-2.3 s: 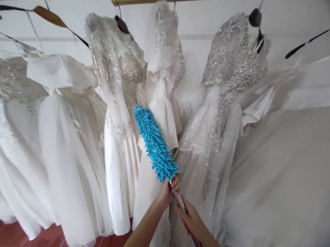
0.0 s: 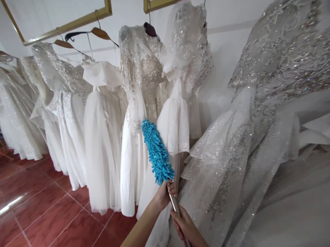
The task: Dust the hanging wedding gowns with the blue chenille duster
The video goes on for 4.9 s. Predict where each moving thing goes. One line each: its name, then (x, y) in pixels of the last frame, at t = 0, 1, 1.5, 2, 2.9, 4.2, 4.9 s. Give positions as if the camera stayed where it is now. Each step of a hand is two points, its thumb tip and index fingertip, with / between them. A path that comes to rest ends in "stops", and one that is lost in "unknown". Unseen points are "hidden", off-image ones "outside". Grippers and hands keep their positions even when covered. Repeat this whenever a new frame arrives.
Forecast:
blue chenille duster: (161, 164) (144, 133) (143, 140) (141, 142) (129, 130) (119, 133) (116, 138)
left hand: (174, 178)/(169, 184) (146, 141)/(144, 145) (143, 149)/(143, 153) (143, 150)/(142, 154) (121, 145)/(124, 154) (121, 141)/(121, 147) (118, 145)/(117, 151)
right hand: (171, 208)/(172, 213) (134, 155)/(137, 162) (129, 160)/(131, 167) (127, 161)/(130, 168) (122, 167)/(127, 166) (113, 157)/(117, 164) (108, 159)/(111, 166)

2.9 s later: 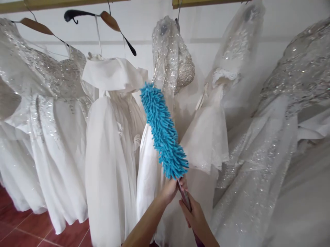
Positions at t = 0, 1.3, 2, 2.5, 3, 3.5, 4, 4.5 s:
blue chenille duster: (169, 146) (154, 151) (146, 157) (141, 147) (139, 162) (138, 142) (136, 156) (136, 147)
left hand: (181, 171)/(180, 182) (164, 162)/(161, 169) (155, 167)/(152, 175) (146, 157)/(145, 162) (144, 172)/(142, 176) (141, 152)/(140, 158) (142, 165)/(140, 170) (141, 155)/(140, 160)
right hand: (177, 199)/(176, 193) (163, 189)/(164, 196) (150, 192)/(151, 198) (137, 177)/(140, 184) (132, 192)/(135, 200) (131, 171)/(135, 178) (130, 184)/(133, 190) (131, 173)/(134, 180)

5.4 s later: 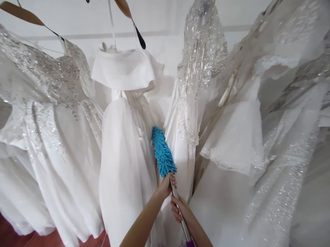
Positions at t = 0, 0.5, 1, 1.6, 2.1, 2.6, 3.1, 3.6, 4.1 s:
blue chenille duster: (166, 161) (171, 141) (162, 158) (150, 146) (143, 152) (148, 165) (151, 148) (125, 160) (99, 179)
left hand: (175, 170)/(172, 177) (183, 155)/(177, 160) (171, 168)/(167, 174) (156, 158)/(152, 162) (148, 163)/(145, 166) (154, 174)/(151, 179) (151, 175)/(150, 180) (123, 192)/(125, 202) (106, 192)/(106, 199)
right hand: (171, 194)/(173, 202) (177, 181)/(178, 186) (164, 191)/(168, 197) (143, 180)/(146, 187) (132, 181)/(136, 190) (138, 194)/(143, 201) (138, 202)/(141, 208) (125, 223)/(129, 218) unknown

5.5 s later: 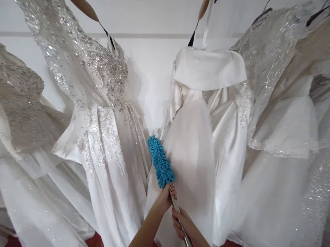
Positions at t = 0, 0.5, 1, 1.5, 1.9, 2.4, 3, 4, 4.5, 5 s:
blue chenille duster: (163, 171) (169, 150) (168, 166) (166, 170) (172, 148) (174, 167) (165, 173) (133, 155) (134, 173) (135, 165)
left hand: (174, 179)/(171, 185) (181, 163)/(178, 168) (181, 173)/(178, 180) unknown
right hand: (170, 206)/(173, 213) (178, 191)/(181, 197) (180, 200)/(182, 208) (179, 202)/(181, 210) (186, 184)/(187, 191) (190, 203)/(191, 212) (185, 209)/(186, 218) (131, 190)/(135, 195) (125, 205)/(130, 211) (128, 199)/(133, 206)

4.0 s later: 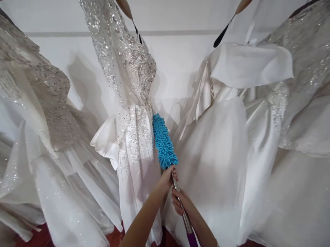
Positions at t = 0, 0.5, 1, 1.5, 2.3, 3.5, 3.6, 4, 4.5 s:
blue chenille duster: (166, 153) (164, 171) (167, 163) (166, 161) (170, 170) (173, 176) (174, 178) (180, 161) (129, 149)
left hand: (177, 163)/(174, 168) (173, 180)/(170, 186) (176, 173)/(173, 178) (176, 171)/(173, 176) (178, 179)/(178, 183) (184, 185)/(181, 190) (186, 187)/(183, 192) (195, 180)/(191, 188) (122, 200)/(130, 207)
right hand: (173, 188)/(174, 193) (164, 203)/(168, 209) (171, 196)/(173, 204) (171, 195)/(173, 201) (176, 200)/(180, 207) (181, 210)/(184, 217) (183, 213)/(186, 220) (189, 214)/(189, 219) (133, 227)/(136, 226)

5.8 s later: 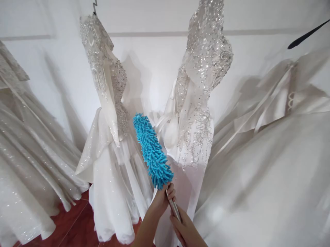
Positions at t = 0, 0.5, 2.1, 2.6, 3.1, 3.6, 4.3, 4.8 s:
blue chenille duster: (157, 163) (151, 163) (146, 155) (153, 167) (147, 165) (146, 156) (149, 172) (137, 150)
left hand: (171, 181)/(167, 190) (163, 174)/(159, 181) (154, 169)/(151, 172) (160, 179)/(157, 183) unknown
right hand: (167, 213)/(169, 216) (158, 202)/(162, 207) (141, 190)/(145, 197) (149, 200)/(152, 208) (144, 195)/(148, 202) (144, 190)/(147, 196) (148, 202)/(150, 211) (135, 178)/(139, 183)

